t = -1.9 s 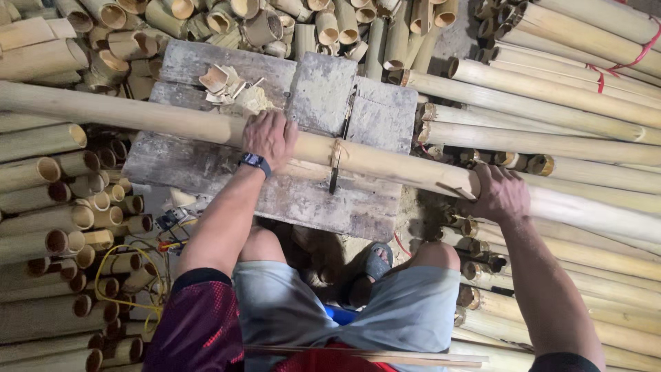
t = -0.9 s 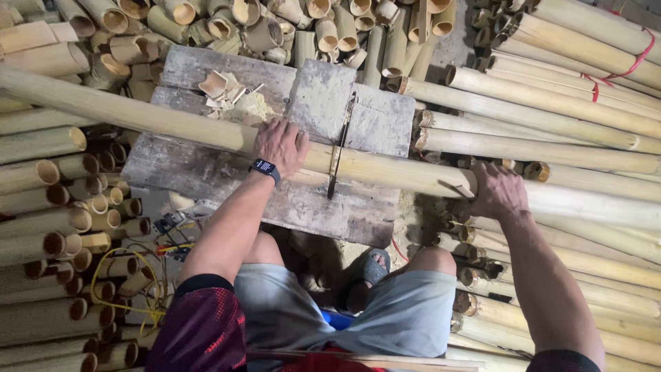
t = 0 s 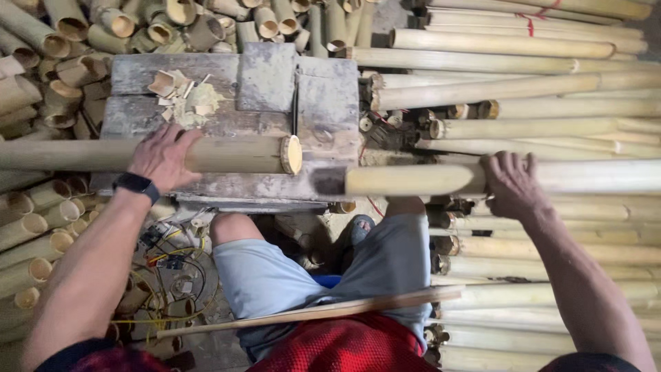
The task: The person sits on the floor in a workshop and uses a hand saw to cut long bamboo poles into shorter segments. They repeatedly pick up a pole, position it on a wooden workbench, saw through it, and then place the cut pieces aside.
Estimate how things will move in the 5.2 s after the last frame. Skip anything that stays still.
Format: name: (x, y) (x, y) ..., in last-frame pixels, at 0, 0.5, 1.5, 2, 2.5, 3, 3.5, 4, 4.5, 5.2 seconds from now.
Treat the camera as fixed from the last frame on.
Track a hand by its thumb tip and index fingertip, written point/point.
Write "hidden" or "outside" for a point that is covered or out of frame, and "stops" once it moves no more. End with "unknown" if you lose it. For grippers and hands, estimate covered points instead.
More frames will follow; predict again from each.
pale bamboo pole: (145, 155) (222, 206) (389, 204) (468, 162) (463, 155) (466, 152) (465, 150) (466, 146) (484, 178) (433, 225)
thin bamboo measuring strip: (562, 176) (628, 222) (481, 171) (558, 154) (555, 138) (555, 143) (551, 140) (550, 129) (549, 157) (499, 200)
short bamboo node offcut: hidden hidden hidden hidden hidden hidden hidden hidden (275, 164) (196, 176)
left hand: (199, 176)/(198, 134) (306, 211)/(309, 174) (343, 220)/(343, 183) (378, 170)/(376, 137) (379, 161)/(379, 133) (379, 163)/(377, 130) (383, 164)/(374, 129) (379, 161)/(372, 124) (351, 206)/(340, 163) (203, 158)/(201, 151)
right hand: (492, 199)/(488, 156) (551, 171)/(603, 146) (410, 221)/(405, 191) (486, 180)/(491, 151) (492, 174)/(497, 149) (492, 174)/(502, 144) (489, 168)/(499, 139) (485, 164)/(494, 136) (479, 196)/(480, 167) (452, 244)/(445, 207)

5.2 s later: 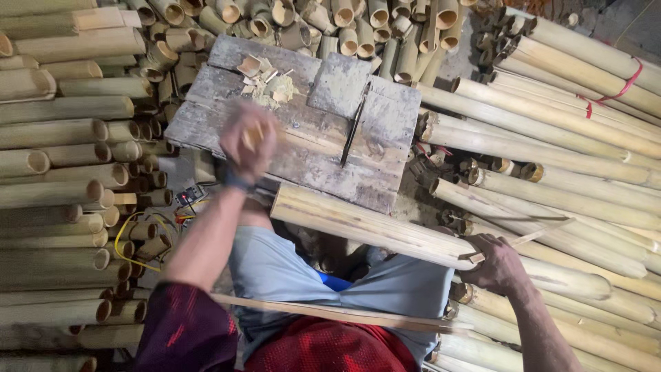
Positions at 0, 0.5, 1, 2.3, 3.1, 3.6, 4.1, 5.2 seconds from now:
pale bamboo pole: (449, 250) (456, 229) (403, 98) (328, 180) (328, 190) (410, 194) (464, 196) (467, 165)
thin bamboo measuring strip: (522, 241) (556, 223) hidden (373, 194) (359, 193) (446, 200) (490, 203) (496, 178)
left hand: (267, 119)/(267, 113) (354, 221)/(372, 187) (396, 158)/(382, 124) (295, 158)/(301, 149) (293, 165)/(293, 161) (373, 158)/(378, 158) (351, 167)/(343, 139) (338, 118)/(328, 114)
right hand: (463, 273)/(466, 236) (461, 245)/(471, 214) unknown

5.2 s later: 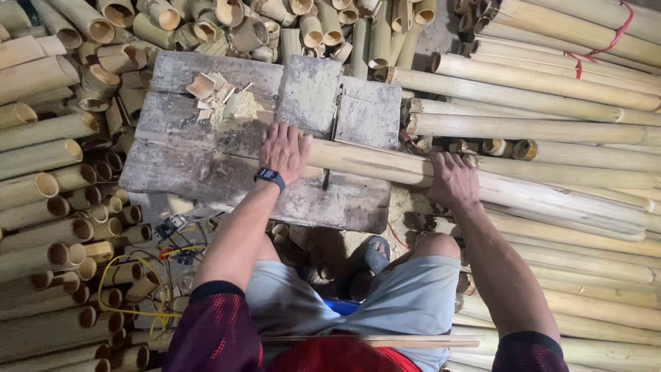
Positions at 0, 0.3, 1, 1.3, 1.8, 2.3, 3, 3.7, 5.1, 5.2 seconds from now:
pale bamboo pole: (454, 178) (459, 174) (467, 172) (472, 174) (482, 206) (471, 233) (201, 115) outside hidden hidden
thin bamboo measuring strip: (485, 188) (485, 180) (487, 166) (493, 168) (493, 191) (479, 217) (419, 200) (478, 239) (466, 363) (462, 354)
short bamboo tube offcut: hidden hidden hidden hidden (294, 169) (260, 93) hidden hidden hidden hidden
left hand: (308, 139)/(296, 134) (305, 125)/(296, 129) (306, 135)/(301, 136) (307, 138)/(301, 138) (292, 184)/(299, 156) (254, 121)/(260, 89) (227, 235)/(206, 216) (68, 285)/(21, 308) (386, 306)/(392, 289) (385, 304)/(391, 288)
right hand: (419, 192)/(435, 156) (419, 189)/(440, 157) (417, 187)/(440, 152) (416, 190)/(440, 156) (413, 205)/(436, 182) (396, 259)/(421, 222) (377, 220)/(410, 201) (421, 226)/(442, 220) (449, 280)/(475, 283) (451, 281)/(477, 283)

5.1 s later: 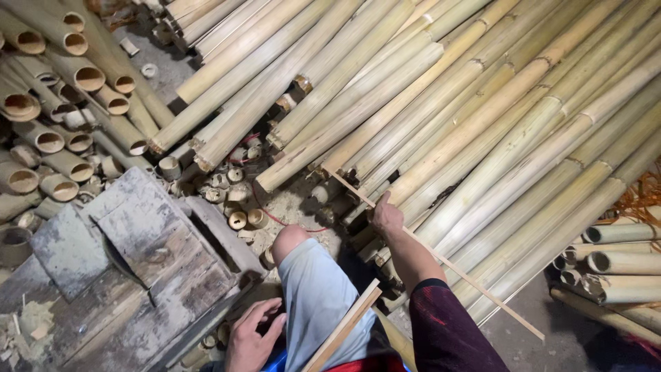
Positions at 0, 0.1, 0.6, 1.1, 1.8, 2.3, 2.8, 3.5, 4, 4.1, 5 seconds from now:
thin bamboo measuring strip: (438, 256) (429, 253) (385, 221) (368, 202) (342, 177) (265, 151) (253, 148) (236, 141) (235, 141) (232, 143) (230, 144)
yellow bamboo pole: (496, 98) (493, 99) (487, 104) (335, 190) (218, 272) (147, 298) (145, 278) (140, 270) stops
left hand: (282, 316)/(277, 299) (281, 315)/(276, 298) (331, 202)/(345, 212) (152, 334)/(140, 283) (136, 358)/(98, 315) (131, 346)/(90, 330) (128, 322)/(81, 312) (83, 290)/(88, 298) (83, 292)/(90, 297) (73, 283)/(91, 294) (104, 279)/(101, 283)
right hand: (370, 214)/(389, 195) (371, 213)/(389, 193) (373, 222)/(393, 187) (352, 215)/(353, 181) (316, 234)/(302, 203) (253, 222)/(221, 192) (250, 210)/(221, 178) (235, 204)/(205, 174) (233, 205)/(208, 174) (231, 206)/(202, 177) (229, 207)/(209, 176)

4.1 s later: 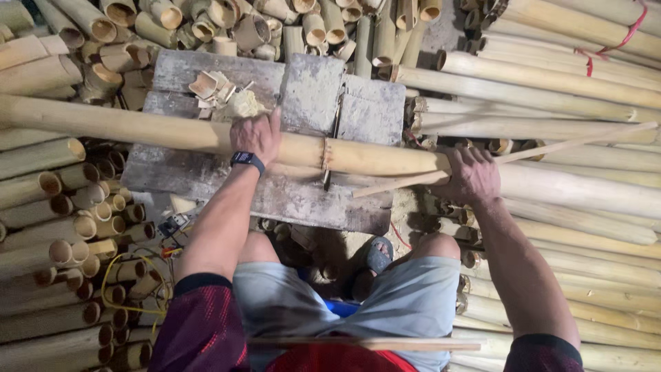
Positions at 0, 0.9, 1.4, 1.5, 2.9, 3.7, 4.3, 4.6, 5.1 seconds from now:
thin bamboo measuring strip: (506, 159) (502, 157) (499, 161) (499, 161) (563, 256) (547, 289) (438, 256) (411, 238) (396, 237)
yellow bamboo pole: (326, 154) (321, 153) (316, 155) (316, 152) (140, 149) (303, 219) (368, 253) (365, 249) (361, 248)
yellowish cut bamboo segment: hidden hidden hidden hidden (506, 247) (564, 312) stops
left hand: (279, 114)/(272, 131) (298, 134)/(286, 132) (301, 139)/(289, 133) (302, 125)/(292, 129) (230, 189)/(237, 141) (308, 234)/(322, 198) (287, 264)/(277, 214) (239, 260)/(237, 240) (222, 253)/(224, 243)
right hand: (431, 189)/(444, 150) (428, 187)/(447, 154) (420, 190)/(441, 153) (416, 190)/(440, 155) (495, 265)/(518, 230) (476, 299)/(495, 269) (381, 259)/(373, 235) (338, 259)/(339, 235) (317, 266)/(318, 236)

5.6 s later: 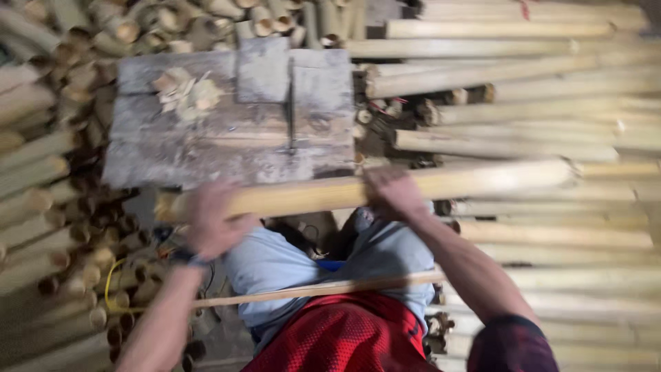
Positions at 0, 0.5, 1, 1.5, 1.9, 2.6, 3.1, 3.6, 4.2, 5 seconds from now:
thin bamboo measuring strip: (398, 181) (457, 141) (451, 124) (447, 119) (447, 121) (446, 121) (434, 164) (432, 191) (363, 209) (379, 210)
yellow bamboo pole: (367, 190) (445, 151) (439, 131) (435, 128) (436, 131) (439, 128) (433, 178) (430, 205) (371, 218) (381, 217)
short yellow bamboo node offcut: hidden hidden hidden hidden hidden hidden (268, 136) (183, 63) hidden hidden
left hand: (251, 214)/(240, 189) (362, 168)/(357, 136) (358, 151)/(356, 115) (353, 151)/(347, 116) (365, 154)/(352, 116) (353, 151)/(344, 115) (256, 124)/(240, 113) (186, 91)/(165, 82) (216, 185)/(189, 176) (215, 194)/(201, 193)
right hand: (374, 202)/(371, 169) (425, 176)/(434, 138) (432, 153)/(440, 118) (433, 152)/(441, 118) (434, 153)/(443, 123) (431, 155)/(442, 123) (427, 203)/(435, 163) (410, 223)/(422, 186) (353, 208)/(359, 195) (402, 205)/(386, 201)

